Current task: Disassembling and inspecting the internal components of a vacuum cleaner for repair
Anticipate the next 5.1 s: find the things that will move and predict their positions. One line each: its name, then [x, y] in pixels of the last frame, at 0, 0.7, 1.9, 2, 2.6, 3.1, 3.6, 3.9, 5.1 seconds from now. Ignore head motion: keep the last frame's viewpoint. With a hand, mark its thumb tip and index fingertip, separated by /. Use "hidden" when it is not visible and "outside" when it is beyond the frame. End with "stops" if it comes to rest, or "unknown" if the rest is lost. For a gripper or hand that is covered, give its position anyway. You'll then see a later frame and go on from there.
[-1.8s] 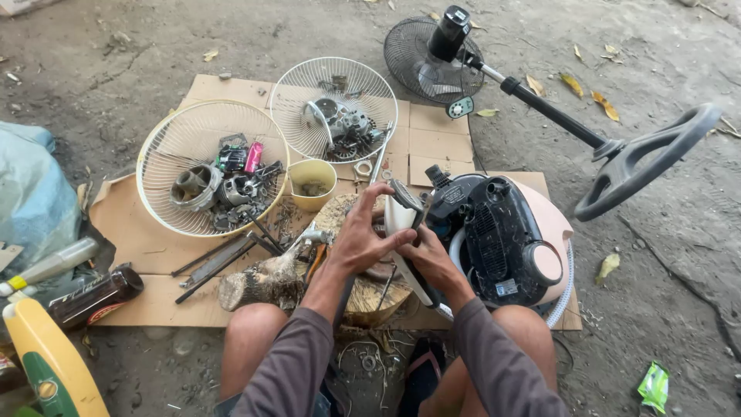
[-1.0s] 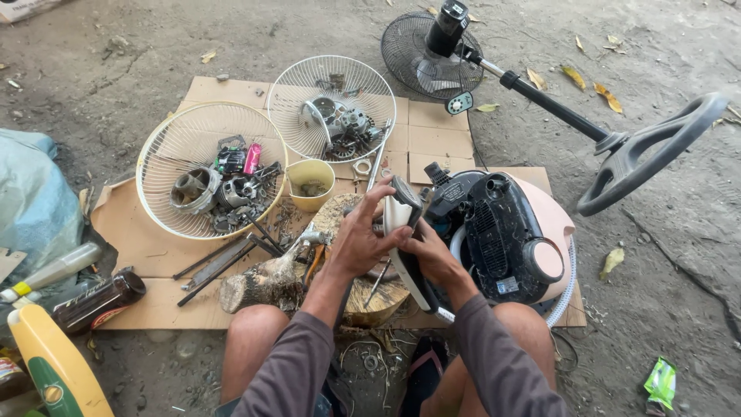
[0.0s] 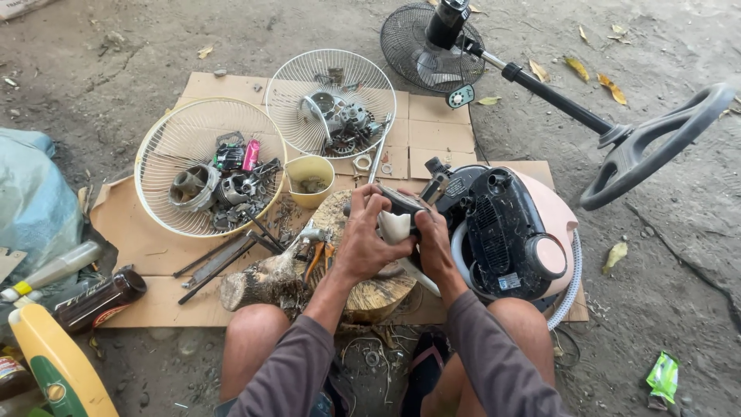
white plastic nozzle cover: [396, 229] [402, 220] [339, 212] [346, 234] [350, 206] [308, 184] stops
steam nozzle head with blue collar and braided hose: [401, 199] [423, 191] [468, 190] [468, 192] [424, 204] [410, 221] [413, 220] [424, 214] [456, 175]
black plastic nozzle housing: [416, 237] [421, 240] [450, 210] [448, 208] [414, 221] [396, 234] [397, 233] [406, 226] [470, 191]
long screwdriver: [387, 274] [387, 274] [387, 274] [387, 274] [387, 274] [387, 274] [387, 274] [400, 260] [421, 224]
left hand: [416, 241]/[391, 214] [406, 232]/[392, 194] [331, 202]/[326, 211] [330, 207]/[331, 223] [360, 231]/[355, 235] [366, 245]/[359, 235] [374, 230]/[380, 225] [406, 270]/[398, 257] [449, 294]/[427, 279]
right hand: [412, 214]/[392, 188] [422, 202]/[419, 175] [497, 178]/[474, 175] [497, 187]/[478, 181] [445, 194]/[425, 194] [435, 206]/[418, 203] [448, 208]/[426, 201] [461, 203]/[433, 196] [487, 196]/[434, 209]

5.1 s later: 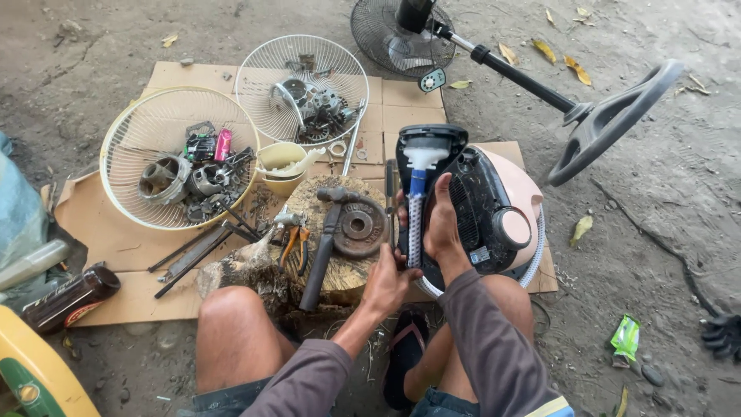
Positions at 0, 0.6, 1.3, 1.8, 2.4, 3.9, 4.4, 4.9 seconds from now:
steam nozzle head with blue collar and braided hose: [426, 154] [371, 194] [362, 201] [361, 202] [353, 216] [381, 208] [365, 211] [355, 215]
black plastic nozzle housing: [440, 169] [389, 210] [379, 211] [367, 216] [370, 221] [397, 213] [388, 216] [371, 225]
long screwdriver: [391, 203] [289, 139] [272, 139] [285, 152] [273, 133] [282, 137] [304, 140] [322, 143]
left hand: [426, 273]/[404, 260] [357, 190]/[337, 202] [358, 192]/[331, 195] [382, 214]/[341, 203] [368, 209]/[330, 195] [364, 202]/[338, 206] [366, 229]/[337, 209] [373, 232]/[340, 210]
right hand: [457, 174]/[407, 189] [410, 195]/[377, 245] [366, 220]/[360, 237] [362, 239]/[368, 230] [366, 237]/[363, 234] [397, 198]/[390, 215] [376, 229]/[371, 221] [362, 224]/[366, 229]

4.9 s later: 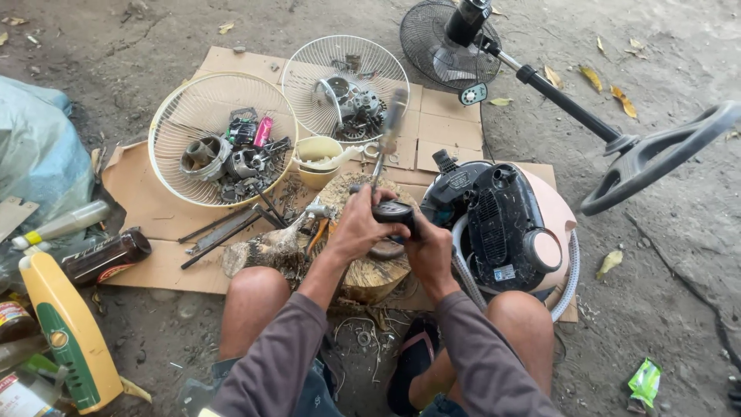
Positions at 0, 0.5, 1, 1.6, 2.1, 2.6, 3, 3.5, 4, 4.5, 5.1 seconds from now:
steam nozzle head with blue collar and braided hose: [394, 215] [387, 198] [395, 212] [403, 210] [407, 211] [372, 213] [380, 219] [427, 161] [426, 155] [413, 160] [486, 169]
black plastic nozzle housing: [408, 227] [406, 223] [408, 228] [411, 233] [406, 242] [402, 249] [398, 255] [439, 181] [445, 173] [429, 179] [457, 184]
long screwdriver: [388, 139] [364, 177] [363, 168] [362, 152] [344, 157] [309, 169] [331, 183] [344, 150] [396, 161] [368, 158] [437, 183]
left hand: [408, 235]/[378, 209] [391, 192]/[391, 203] [406, 218]/[388, 205] [423, 228]/[387, 211] [406, 212]/[380, 209] [365, 197]/[351, 203] [375, 196]/[361, 201] [372, 191]/[369, 194] [409, 227]/[395, 221] [405, 216]/[385, 213] [450, 268]/[429, 250]
right hand: [399, 225]/[403, 230] [405, 216]/[407, 195] [370, 249]/[417, 187] [362, 252]/[407, 190] [399, 218]/[417, 204] [385, 237]/[411, 227] [385, 241]/[406, 198] [411, 220]/[412, 212] [430, 199]/[434, 196] [423, 205]/[417, 202] [474, 192]/[463, 202]

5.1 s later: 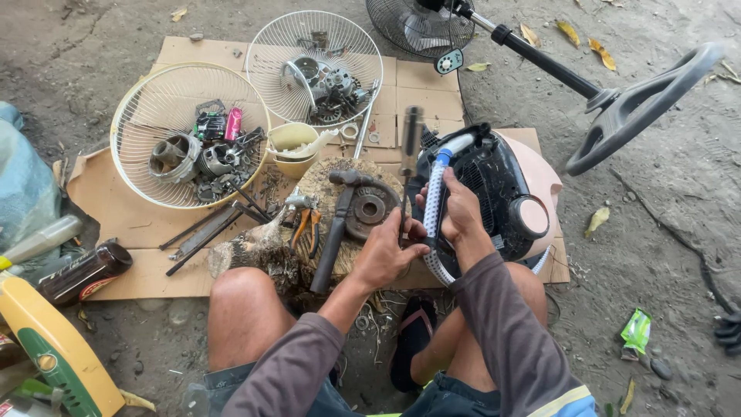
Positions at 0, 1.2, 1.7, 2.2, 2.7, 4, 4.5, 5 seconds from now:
steam nozzle head with blue collar and braided hose: [460, 141] [365, 144] [368, 164] [421, 147] [341, 142] [423, 138] [429, 118] [466, 105]
black plastic nozzle housing: [432, 160] [387, 166] [348, 180] [336, 175] [308, 170] [410, 139] [407, 140] [430, 127]
long screwdriver: [409, 162] [295, 125] [301, 131] [251, 146] [237, 129] [365, 219] stops
orange-handled pliers: [306, 226] [306, 226] [306, 226] [306, 226] [306, 226] [306, 226] [301, 219] [341, 213]
left hand: [430, 248]/[406, 232] [356, 176]/[342, 184] [368, 189]/[351, 189] [316, 178]/[295, 183] [318, 172]/[294, 176] [356, 238]/[348, 240] [305, 224]/[304, 224] [337, 233]/[329, 229]
right hand: [449, 167]/[440, 178] [399, 204]/[379, 236] [352, 208]/[379, 183] [421, 174]/[412, 165] [356, 225]/[369, 196] [416, 184]/[402, 199] [420, 178]/[401, 193] [435, 168]/[413, 182]

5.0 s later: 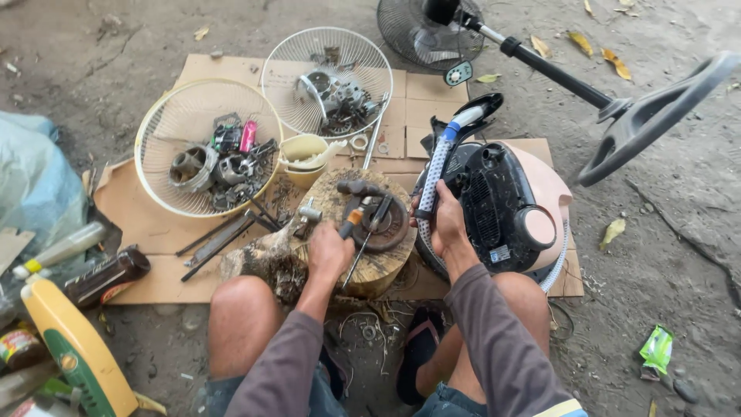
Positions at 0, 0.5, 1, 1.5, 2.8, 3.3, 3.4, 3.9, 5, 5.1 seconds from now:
steam nozzle head with blue collar and braided hose: [472, 115] [502, 102] [497, 107] [498, 113] [495, 108] [491, 105] [488, 105] [501, 114] [491, 82] [492, 79]
black plastic nozzle housing: [438, 137] [476, 121] [473, 123] [474, 128] [470, 124] [466, 122] [464, 121] [474, 130] [466, 100] [465, 101]
orange-handled pliers: [351, 220] [414, 236] [404, 240] [410, 239] [408, 243] [408, 240] [407, 241] [403, 237] [408, 247] [407, 245]
left hand: [348, 240]/[341, 237] [410, 270]/[414, 263] [422, 264]/[417, 261] [427, 259]/[420, 263] [426, 262]/[420, 251] [427, 257]/[417, 252] [430, 254]/[418, 257] [412, 259]/[405, 260] [429, 255]/[420, 264] [429, 258]/[420, 266]
right hand: [443, 177]/[422, 190] [462, 173]/[436, 181] [451, 174]/[431, 184] [454, 175]/[437, 185] [453, 173]/[436, 183] stops

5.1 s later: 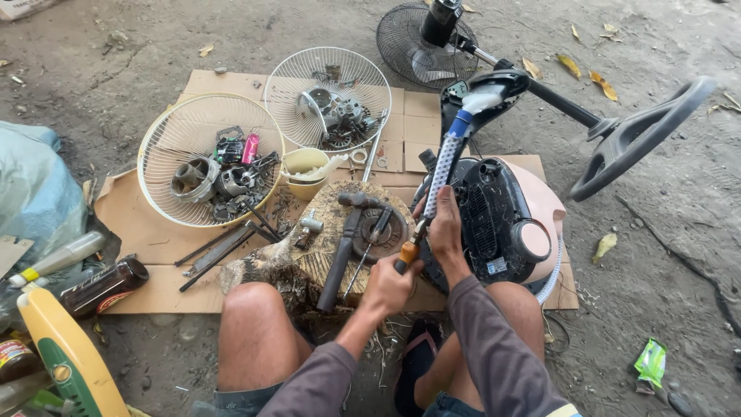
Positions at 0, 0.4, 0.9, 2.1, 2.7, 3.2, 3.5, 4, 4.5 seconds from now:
steam nozzle head with blue collar and braided hose: [486, 96] [483, 100] [470, 101] [369, 154] [363, 160] [367, 166] [392, 200] [397, 222] [412, 232]
black plastic nozzle housing: [461, 116] [458, 117] [450, 121] [383, 163] [394, 167] [398, 155] [399, 142] [400, 165] [423, 153]
orange-handled pliers: [409, 251] [404, 250] [406, 250] [339, 209] [339, 199] [342, 197] [358, 212] [360, 227] [371, 226]
left hand: [426, 267]/[417, 276] [416, 273]/[414, 256] [422, 261]/[416, 260] [381, 218]/[360, 215] [375, 211]/[362, 202] [376, 212]/[365, 204] [396, 229]/[382, 205] [396, 250]/[381, 221] [403, 252]/[395, 222]
right hand: [450, 187]/[428, 192] [446, 188]/[426, 194] [438, 188]/[418, 196] [370, 249]/[368, 224] [381, 213]/[373, 215] [391, 198]/[384, 224] [394, 215]/[402, 228] [385, 187]/[396, 196] [411, 182]/[406, 202]

